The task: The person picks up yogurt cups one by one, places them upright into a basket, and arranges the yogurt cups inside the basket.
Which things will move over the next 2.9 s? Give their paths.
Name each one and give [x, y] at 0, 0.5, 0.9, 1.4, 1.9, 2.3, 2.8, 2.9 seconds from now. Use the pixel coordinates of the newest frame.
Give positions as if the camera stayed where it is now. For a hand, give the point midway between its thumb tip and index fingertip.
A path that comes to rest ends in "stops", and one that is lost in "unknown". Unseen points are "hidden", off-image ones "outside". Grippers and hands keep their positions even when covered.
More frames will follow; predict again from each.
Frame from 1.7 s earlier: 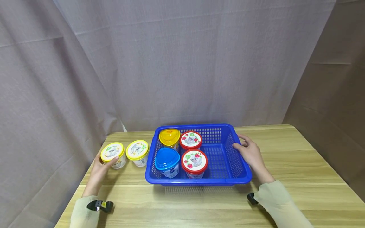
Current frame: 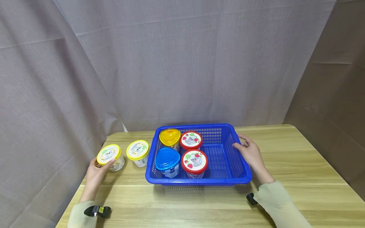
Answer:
yogurt cup with round yellow-rimmed lid: [111, 157] [103, 154] [101, 144] [104, 129] [122, 121] [141, 116] [169, 115] [173, 114]
left hand: [113, 157] [105, 154] [102, 145] [104, 130] [123, 121] [143, 114] [171, 113] [175, 111]

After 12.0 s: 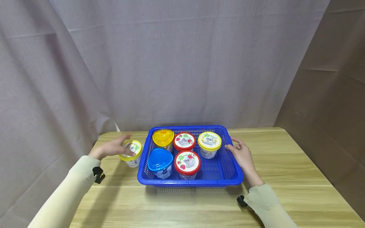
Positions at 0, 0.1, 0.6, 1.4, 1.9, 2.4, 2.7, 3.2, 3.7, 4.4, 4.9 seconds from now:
yogurt cup with round yellow-rimmed lid: [132, 153] [132, 153] [132, 153] [132, 153] [132, 152] [132, 152] [131, 152] [131, 153] [130, 152] [121, 141] [120, 136]
left hand: [141, 144] [141, 145] [141, 148] [137, 148] [137, 149] [137, 149] [137, 150] [137, 150] [135, 149] [126, 138] [125, 132]

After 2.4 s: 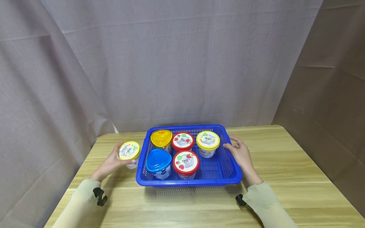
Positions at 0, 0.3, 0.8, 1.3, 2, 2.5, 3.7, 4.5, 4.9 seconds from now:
yogurt cup with round yellow-rimmed lid: [130, 153] [130, 153] [129, 154] [128, 153] [119, 142] [118, 137] [135, 123] [159, 131] [173, 133]
left hand: [135, 150] [135, 150] [135, 151] [134, 150] [124, 139] [123, 134] [139, 120] [164, 127] [178, 130]

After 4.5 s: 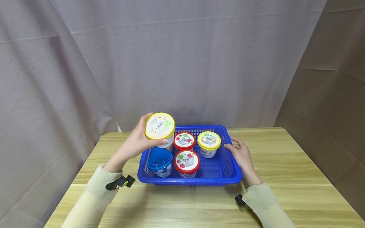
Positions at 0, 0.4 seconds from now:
yogurt cup with round yellow-rimmed lid: [161, 130] [174, 132]
left hand: [165, 126] [179, 129]

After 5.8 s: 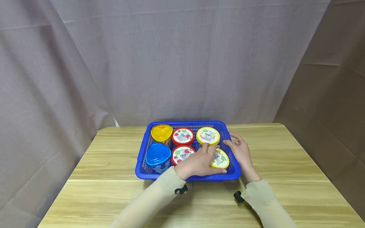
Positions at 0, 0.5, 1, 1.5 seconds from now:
left hand: [228, 157] [226, 158] [226, 158] [222, 151]

